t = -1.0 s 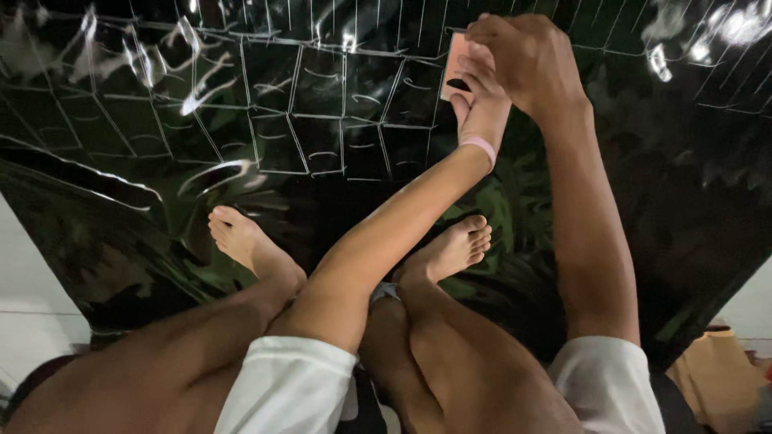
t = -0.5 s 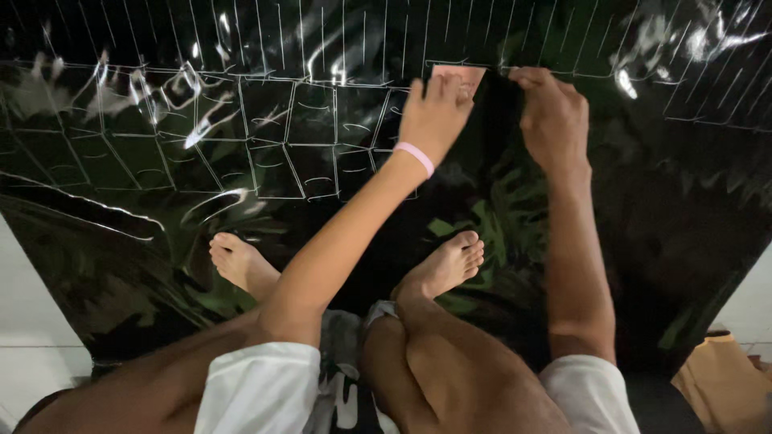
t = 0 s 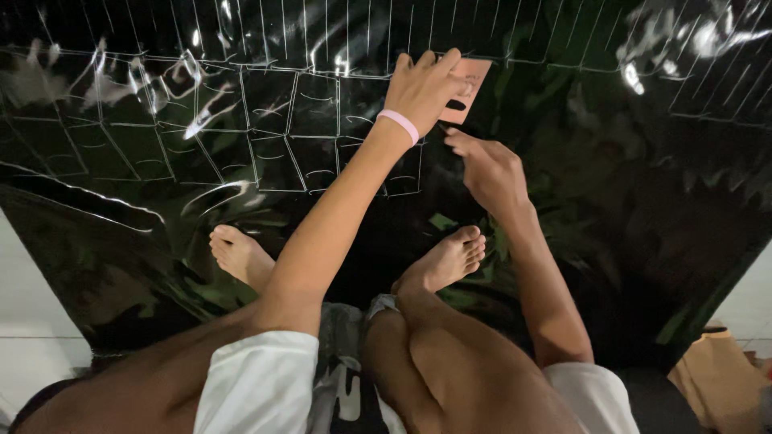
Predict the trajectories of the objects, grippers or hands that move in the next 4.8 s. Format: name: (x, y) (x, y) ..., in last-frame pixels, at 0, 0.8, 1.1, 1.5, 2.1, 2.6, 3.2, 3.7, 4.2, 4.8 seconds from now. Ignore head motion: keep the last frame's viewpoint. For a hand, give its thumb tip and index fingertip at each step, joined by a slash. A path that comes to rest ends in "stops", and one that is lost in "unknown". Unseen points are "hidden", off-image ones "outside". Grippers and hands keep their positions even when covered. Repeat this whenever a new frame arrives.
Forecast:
pink card template with oval cutout: (461, 90) (458, 89) (480, 102) (486, 94) (483, 89) (483, 88) (474, 91) (477, 88) (473, 96) (481, 97)
thin marking tool: (443, 128) (475, 119) hidden hidden hidden hidden hidden (450, 116) (482, 61) (512, 94)
left hand: (447, 97)/(460, 92) (432, 106)/(452, 75) (491, 134)/(468, 124) (440, 102)/(444, 97) (440, 95)/(467, 84) (439, 94)/(469, 82) (463, 106)/(485, 78) (460, 121)/(466, 101) (453, 111)/(480, 84) (461, 113)/(480, 100)
right hand: (465, 153)/(452, 143) (499, 137)/(488, 126) (526, 149)/(530, 141) (475, 129)/(512, 91) (468, 126)/(508, 90) (466, 125)/(508, 91) (508, 104)/(533, 80) (471, 123)/(461, 117) (511, 68)/(497, 64) (533, 121)/(521, 108)

